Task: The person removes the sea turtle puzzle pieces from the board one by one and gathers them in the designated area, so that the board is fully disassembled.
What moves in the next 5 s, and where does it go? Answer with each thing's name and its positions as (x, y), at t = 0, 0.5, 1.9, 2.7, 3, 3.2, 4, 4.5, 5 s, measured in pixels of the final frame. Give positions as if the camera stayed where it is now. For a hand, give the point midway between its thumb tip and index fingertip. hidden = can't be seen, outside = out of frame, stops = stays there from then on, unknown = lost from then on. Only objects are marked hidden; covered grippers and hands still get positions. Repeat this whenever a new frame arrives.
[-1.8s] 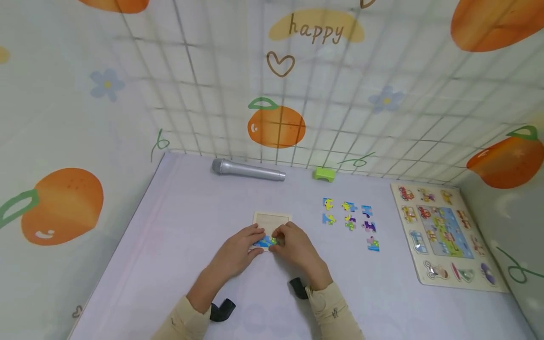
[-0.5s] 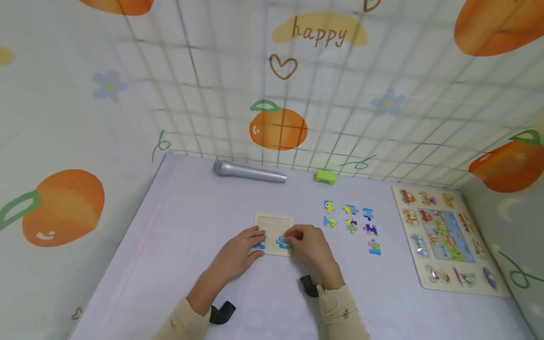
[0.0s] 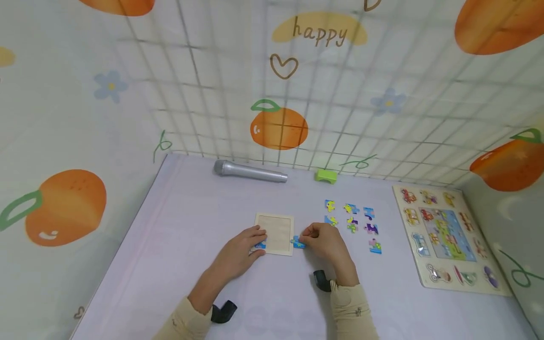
blue and green puzzle piece: (298, 242) (321, 242) (352, 242) stops
right hand: (301, 239) (324, 240) (355, 239) (354, 239) (355, 239) (355, 239) (355, 239) (355, 238) (342, 230)

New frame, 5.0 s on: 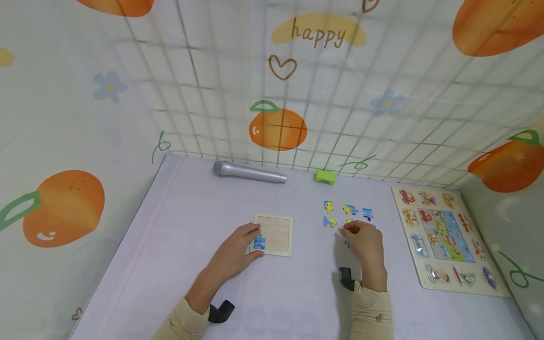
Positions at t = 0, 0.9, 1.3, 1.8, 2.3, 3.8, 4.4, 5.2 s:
blue corner puzzle piece: (259, 243) (259, 243) (259, 243) (259, 243) (259, 243) (258, 243) (259, 243) (276, 242)
right hand: (340, 230) (271, 236) (263, 238) (259, 238) (258, 237) (258, 237) (259, 237) (275, 237)

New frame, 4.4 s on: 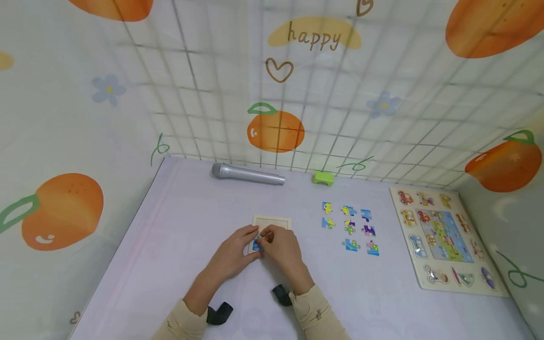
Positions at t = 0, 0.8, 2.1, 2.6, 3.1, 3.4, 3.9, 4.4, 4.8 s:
blue corner puzzle piece: (258, 245) (274, 243) (299, 243) (311, 243) (319, 243) (321, 243) (325, 243) stops
right hand: (258, 239) (273, 239) (298, 239) (310, 239) (319, 239) (321, 239) (325, 239) stops

